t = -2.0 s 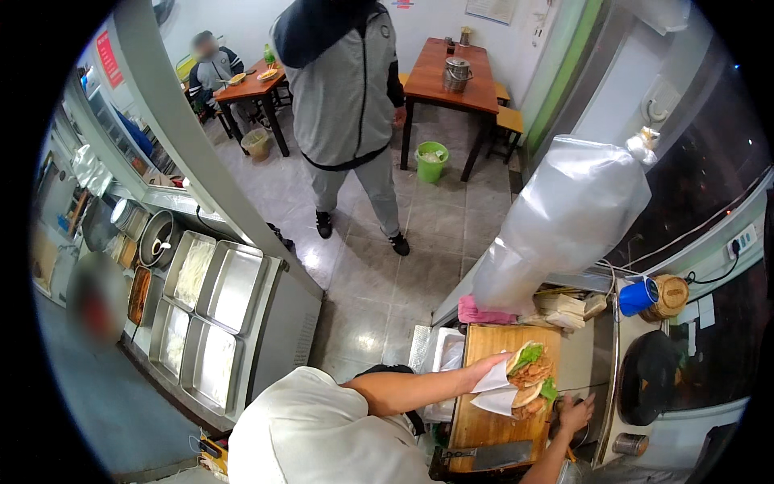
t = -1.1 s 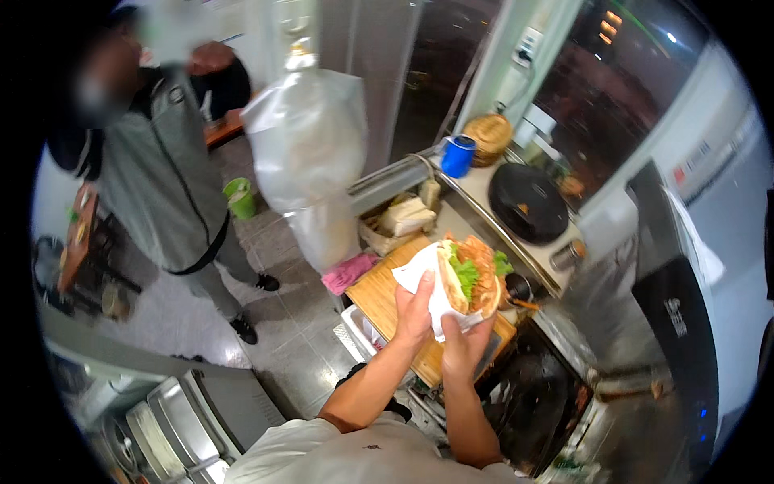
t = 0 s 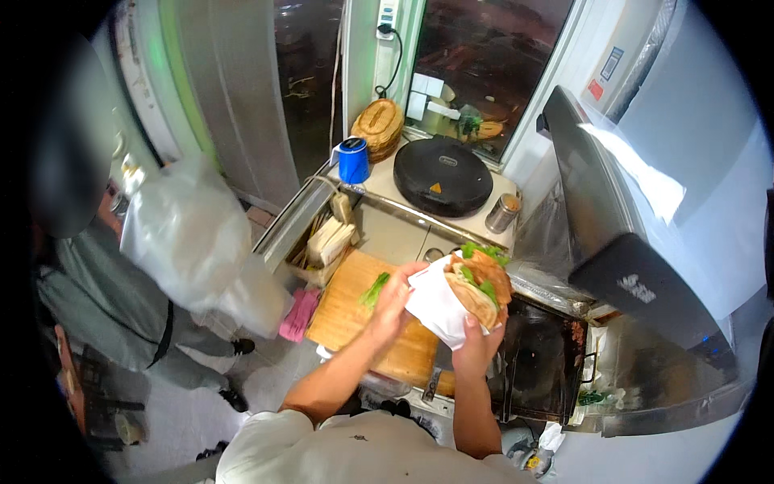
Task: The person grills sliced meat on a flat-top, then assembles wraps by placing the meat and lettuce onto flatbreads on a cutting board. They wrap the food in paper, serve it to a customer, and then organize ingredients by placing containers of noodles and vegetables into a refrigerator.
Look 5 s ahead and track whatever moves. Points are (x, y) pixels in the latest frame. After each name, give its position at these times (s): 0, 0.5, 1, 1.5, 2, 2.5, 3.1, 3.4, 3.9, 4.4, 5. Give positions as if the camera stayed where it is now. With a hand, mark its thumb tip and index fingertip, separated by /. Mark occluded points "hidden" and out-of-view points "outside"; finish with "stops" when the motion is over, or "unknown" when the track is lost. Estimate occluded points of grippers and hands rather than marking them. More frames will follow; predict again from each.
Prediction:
two paper-wrapped meat and lettuce flatbreads: (462, 294) (497, 335) (482, 323) (237, 358) (141, 342) (99, 386) hidden hidden hidden hidden hidden
oval wicker basket: (379, 123) (383, 121) (373, 151) (249, 364) (145, 348) (101, 382) hidden hidden hidden hidden hidden
left hand: (410, 288)/(421, 262) (380, 135)/(378, 123) (343, 161)/(338, 163) (212, 358)/(229, 352) (136, 365)/(141, 354) (108, 411)/(109, 404) unknown
right hand: (467, 315)/(494, 290) (492, 355)/(526, 346) (477, 349)/(522, 324) (258, 385)/(258, 325) (155, 354)/(150, 317) (110, 386)/(97, 370) unknown

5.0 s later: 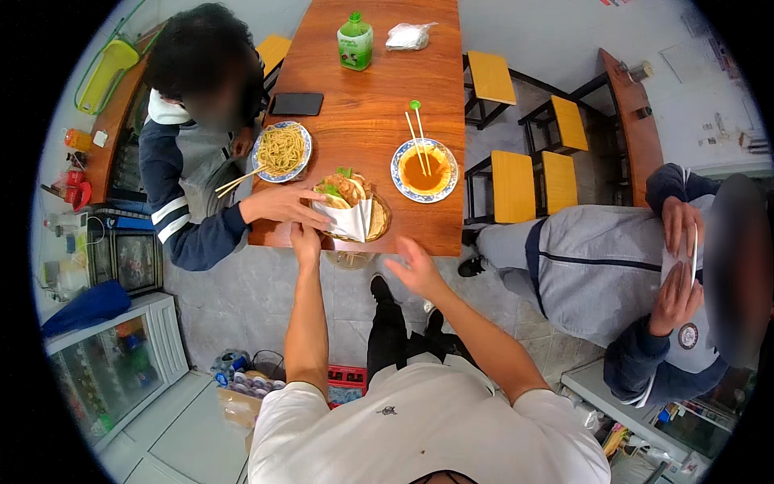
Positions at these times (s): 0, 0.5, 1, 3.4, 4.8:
left hand: (307, 215)/(309, 212) (372, 269)/(367, 266) (496, 319)/(485, 319) outside unknown
right hand: (388, 263)/(399, 239) (500, 354)/(505, 352) (541, 384)/(537, 386) outside outside

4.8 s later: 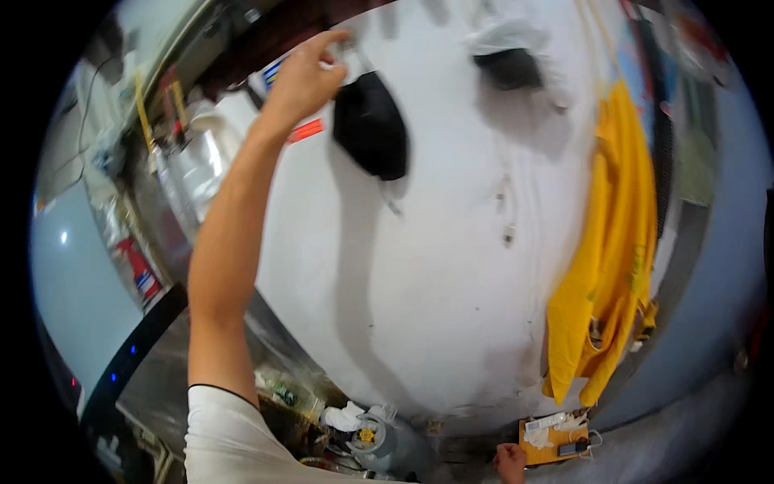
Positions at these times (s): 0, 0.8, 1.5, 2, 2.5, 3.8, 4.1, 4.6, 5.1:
left hand: (343, 71)/(346, 46) (166, 348)/(144, 339) (178, 220)/(164, 204) (180, 139)/(175, 124) (212, 270)/(209, 259) (372, 436)/(369, 435) (384, 434)/(381, 429) (590, 454)/(594, 449) (722, 401)/(720, 415)
right hand: (502, 446)/(500, 449) (463, 430)/(469, 434) (461, 427)/(469, 424) (474, 473)/(471, 479) outside outside outside outside unknown

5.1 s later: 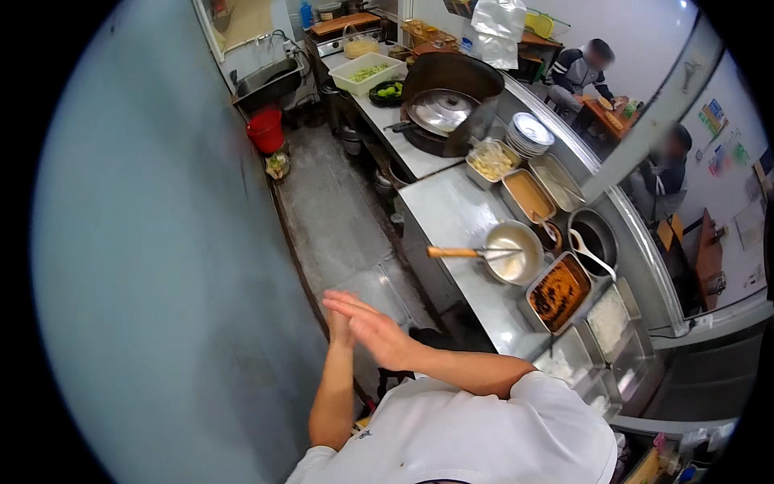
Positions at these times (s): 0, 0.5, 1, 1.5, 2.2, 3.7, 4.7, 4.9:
white tub of shredded cucumber: (368, 73) (368, 73) (368, 73) (368, 73) (372, 70) (361, 55) (364, 62) (368, 73)
left hand: (332, 294)/(350, 287) (292, 200)/(293, 202) (289, 121)/(289, 122) (321, 82)/(323, 85) (343, 80)/(347, 82) (338, 67)/(347, 68) (338, 74)/(345, 74) (340, 84)/(347, 84)
right hand: (352, 323)/(332, 296) (319, 179)/(323, 183) (330, 110)/(331, 116) (351, 84)/(345, 86) (366, 93)/(365, 96) (340, 81)/(337, 84) (357, 66)/(356, 70) (382, 81)/(381, 85)

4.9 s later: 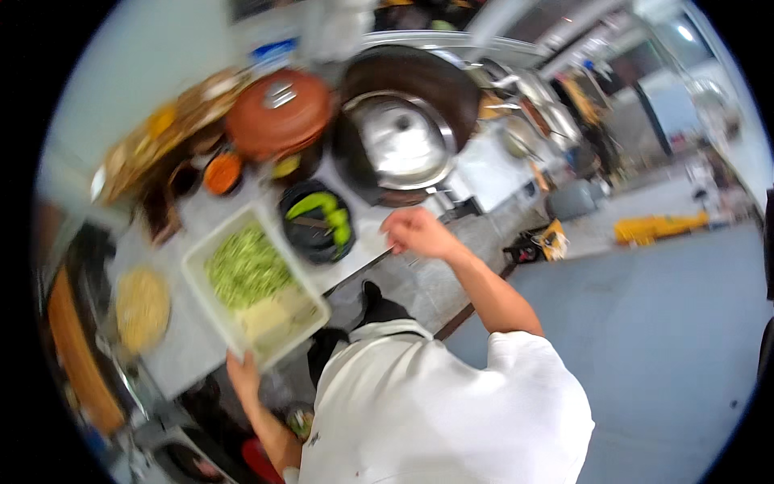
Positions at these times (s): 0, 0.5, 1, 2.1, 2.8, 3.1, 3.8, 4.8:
metal tray of pale food cubes: (463, 125) (463, 125) (463, 125) (452, 128) (530, 187) (362, 253) (280, 302) (278, 302)
left hand: (246, 351)/(236, 339) (253, 390)/(248, 397) (274, 306)/(257, 313) (272, 319)/(266, 323) (221, 349)/(228, 352) (228, 328)/(225, 327) (245, 335)/(243, 332) (110, 364)/(111, 354)
right hand: (391, 228)/(384, 233) (461, 144)/(456, 150) (466, 119)/(465, 119) (464, 144)/(459, 153) (560, 202)/(555, 208) (425, 242)/(419, 250) (308, 281)/(325, 277) (158, 278)/(164, 270)

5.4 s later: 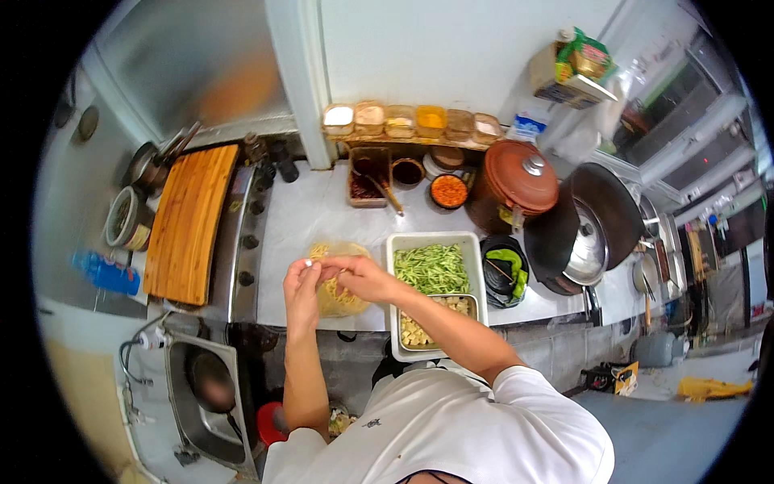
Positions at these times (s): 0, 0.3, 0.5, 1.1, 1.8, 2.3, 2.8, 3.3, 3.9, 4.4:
left hand: (317, 263)/(315, 261) (335, 262)/(325, 256) (326, 260)/(319, 256) (325, 260)/(326, 254) (316, 278)/(311, 279) (320, 274)/(316, 276) (321, 273)/(318, 274) (288, 289)/(285, 287) (322, 262)/(329, 261) (338, 277)/(338, 285)
right hand: (337, 272)/(319, 257) (382, 240)/(372, 232) (373, 256)/(364, 238) (320, 284)/(323, 287) (323, 263)/(328, 270) (328, 277)/(336, 287) (357, 264)/(363, 270) (374, 270)/(381, 278) (336, 275)/(335, 281) (341, 263)/(344, 275)

